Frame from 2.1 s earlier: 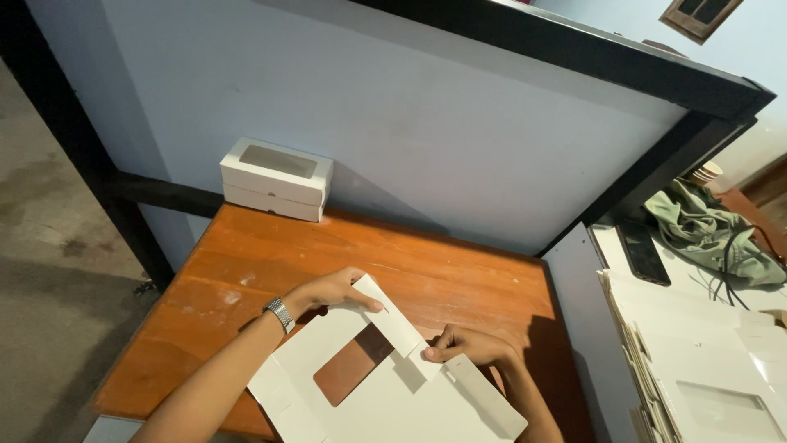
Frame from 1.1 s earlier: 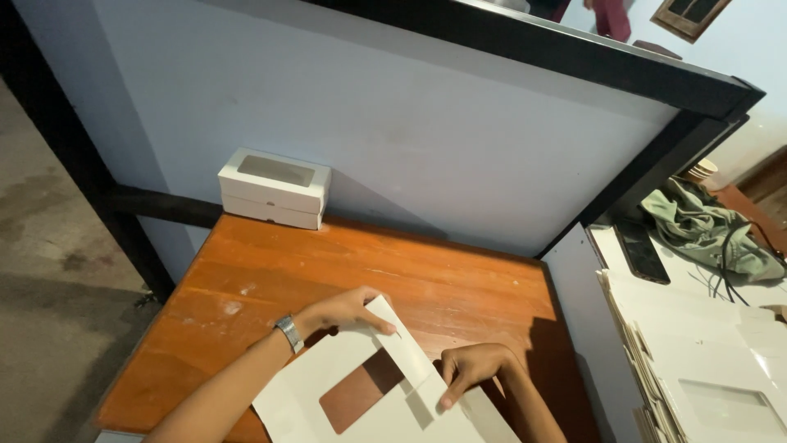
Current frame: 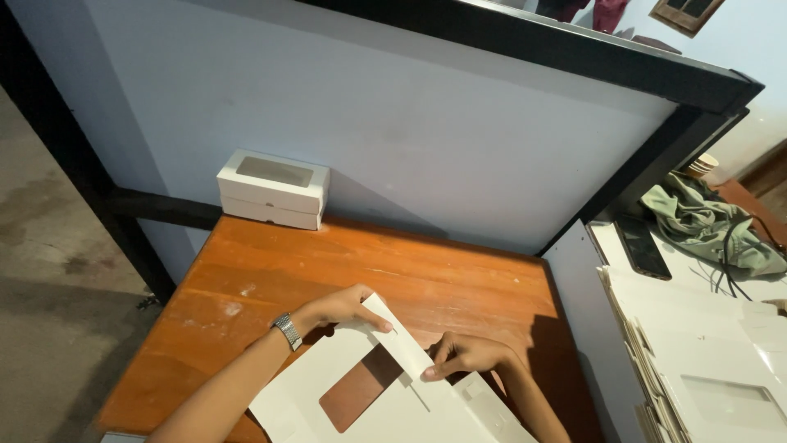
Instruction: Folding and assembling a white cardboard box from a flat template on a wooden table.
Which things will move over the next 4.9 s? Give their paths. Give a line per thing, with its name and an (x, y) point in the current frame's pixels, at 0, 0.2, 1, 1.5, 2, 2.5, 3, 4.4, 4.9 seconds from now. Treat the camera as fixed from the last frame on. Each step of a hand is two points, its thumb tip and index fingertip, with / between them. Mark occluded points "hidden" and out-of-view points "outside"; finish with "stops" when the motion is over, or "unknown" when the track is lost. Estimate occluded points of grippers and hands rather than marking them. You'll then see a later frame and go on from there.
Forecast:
white cardboard box template with window: (389, 411) (390, 412) (382, 388) (380, 375) (379, 392) (373, 387) (373, 394) (360, 386) (357, 386)
left hand: (391, 331)/(381, 327) (392, 331)/(383, 326) (373, 319)/(371, 305) (369, 310)/(373, 259) (404, 335)/(424, 326) (401, 342)/(410, 325) (414, 349)/(427, 337) (389, 313)/(389, 310) (393, 322)/(386, 326)
right hand: (424, 377)/(452, 388) (423, 377)/(439, 385) (434, 321)/(455, 349) (425, 344)/(423, 334) (432, 340)/(430, 352) (429, 346)/(437, 358) (428, 344)/(442, 353) (431, 316)/(430, 311) (425, 333)/(451, 341)

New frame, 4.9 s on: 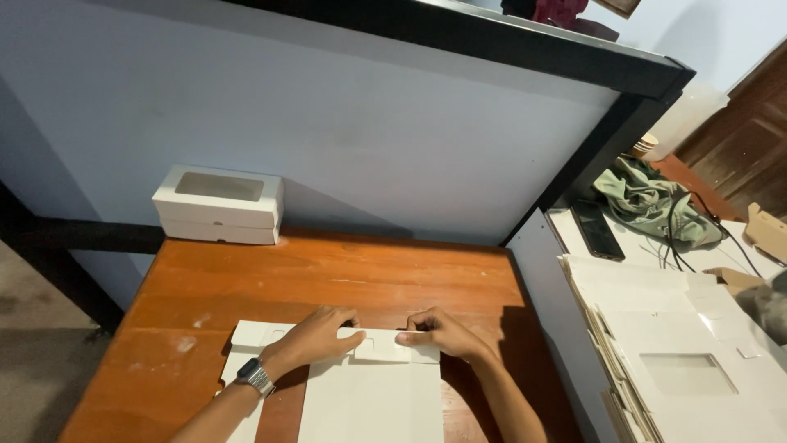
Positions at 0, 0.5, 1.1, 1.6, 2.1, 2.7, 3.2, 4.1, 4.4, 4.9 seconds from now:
white cardboard box template with window: (330, 404) (332, 397) (331, 398) (333, 411) (335, 411) (336, 402) (341, 406) (342, 414) (343, 406) (352, 413)
left hand: (362, 332)/(355, 336) (368, 328)/(356, 340) (370, 332)/(355, 341) (365, 340)/(348, 351) (368, 341)/(356, 351) (383, 346)/(372, 361) (384, 347)/(367, 358) (386, 360)/(373, 361) (376, 351)/(362, 346) (396, 368)/(385, 364)
right hand: (396, 339)/(422, 344) (398, 324)/(415, 341) (389, 340)/(394, 339) (386, 341)/(411, 347) (386, 343)/(411, 347) (390, 361)/(413, 358) (387, 359)/(415, 363) (382, 359)/(390, 364) (397, 341)/(401, 353) (396, 355)/(398, 363)

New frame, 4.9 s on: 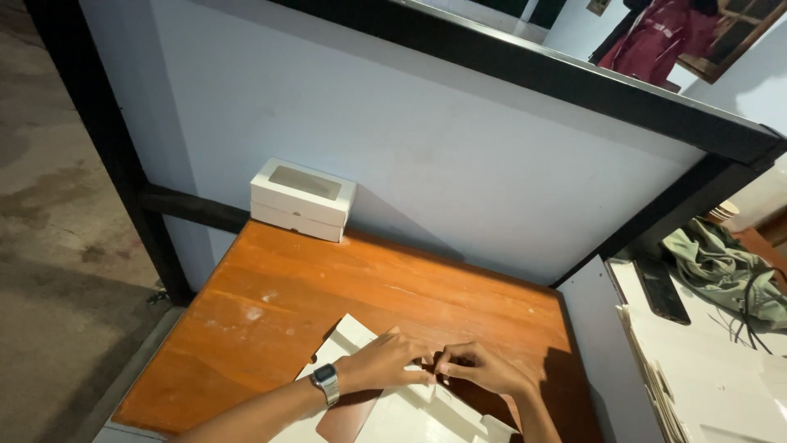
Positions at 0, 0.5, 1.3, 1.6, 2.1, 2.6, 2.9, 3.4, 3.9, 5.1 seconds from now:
white cardboard box template with window: (387, 415) (370, 388) (372, 394) (360, 398) (360, 410) (399, 418) (388, 415) (389, 420) (399, 431) outside
left hand: (437, 380)/(426, 375) (397, 332)/(403, 329) (420, 356)/(419, 348) (412, 355)/(417, 342) (400, 355)/(392, 347) (443, 341)/(430, 355) (446, 338)/(426, 348) (447, 344)/(439, 349) (439, 351)/(432, 359) (426, 375)/(430, 369)
right hand: (437, 368)/(438, 378) (462, 341)/(447, 350) (464, 332)/(453, 344) (455, 344)/(450, 345) (452, 339)/(455, 348) (462, 322)/(458, 336) (453, 323)/(450, 338) (443, 331)/(448, 349) (437, 340)/(459, 365) (442, 342)/(451, 361)

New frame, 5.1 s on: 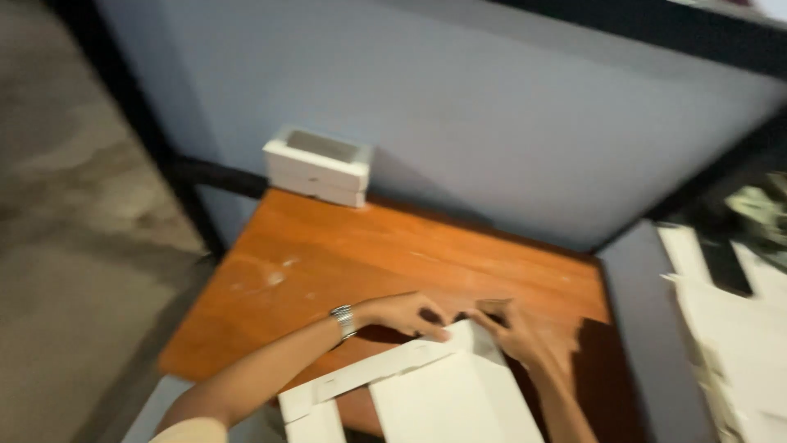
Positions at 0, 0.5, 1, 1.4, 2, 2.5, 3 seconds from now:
white cardboard box template with window: (412, 412) (410, 412) (416, 410) (425, 324) (432, 342) (424, 376) (445, 316)
left hand: (446, 342)/(450, 335) (446, 344)/(452, 328) (453, 350)/(460, 329) (416, 252)/(414, 244) (375, 212)/(404, 237) (420, 296)/(430, 273) (397, 261)/(399, 236)
right hand: (464, 310)/(473, 329) (469, 306)/(490, 329) (470, 295)/(481, 313) (564, 264)/(521, 273) (490, 301)/(512, 258) (464, 317)/(458, 286) (514, 292)/(523, 265)

